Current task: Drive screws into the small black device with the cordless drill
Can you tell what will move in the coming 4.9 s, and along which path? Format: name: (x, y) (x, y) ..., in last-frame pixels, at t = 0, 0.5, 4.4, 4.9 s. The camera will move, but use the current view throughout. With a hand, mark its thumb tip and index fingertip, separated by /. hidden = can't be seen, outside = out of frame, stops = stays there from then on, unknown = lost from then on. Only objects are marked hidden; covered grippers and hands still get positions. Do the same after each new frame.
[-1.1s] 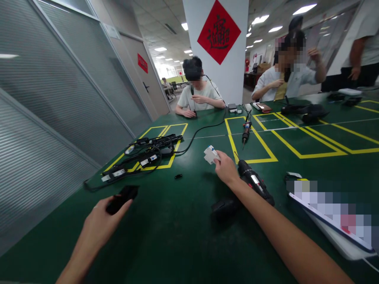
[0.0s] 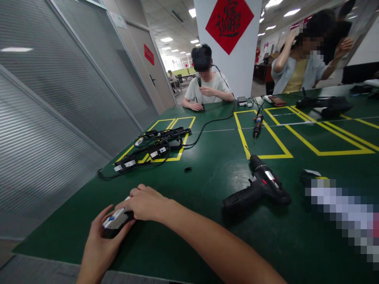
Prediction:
small black plastic housing: (120, 224) (121, 220) (129, 205) (129, 207)
right hand: (129, 215)/(117, 211) (132, 204)/(128, 193) (123, 210)/(121, 211) (123, 212)/(123, 211)

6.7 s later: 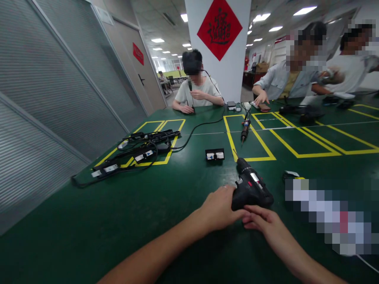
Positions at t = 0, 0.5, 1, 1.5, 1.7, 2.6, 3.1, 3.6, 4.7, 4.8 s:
black cordless drill: (249, 188) (259, 176) (260, 169) (262, 182) (263, 186) (264, 193) stops
left hand: (245, 209)/(238, 191) (249, 212)/(246, 186) (233, 184)/(242, 174) (215, 158)/(208, 145) (218, 159)/(211, 146) (219, 158)/(215, 150) stops
right hand: (247, 211)/(242, 208) (247, 179)/(242, 174) (251, 166)/(246, 162) (256, 181)/(248, 181) (257, 184)/(249, 182) (254, 190)/(246, 189) stops

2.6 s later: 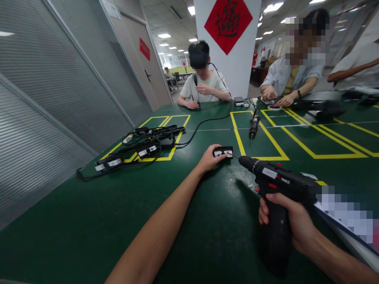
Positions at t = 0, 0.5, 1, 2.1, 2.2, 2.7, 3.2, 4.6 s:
right hand: (268, 193)/(258, 192) (269, 196)/(259, 193) (269, 196)/(258, 195) (268, 194)/(258, 192) (268, 194)/(257, 192) (268, 194)/(258, 194) (267, 193)/(258, 191) (264, 190)/(261, 201)

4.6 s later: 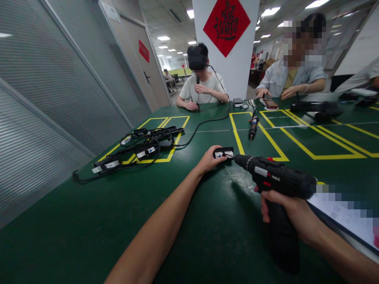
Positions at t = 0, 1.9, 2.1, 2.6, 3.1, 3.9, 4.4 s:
right hand: (264, 191)/(262, 203) (263, 190)/(259, 200) (264, 191)/(258, 195) (264, 191)/(262, 203) (265, 189)/(265, 206) (264, 190)/(262, 202) (264, 190)/(260, 199)

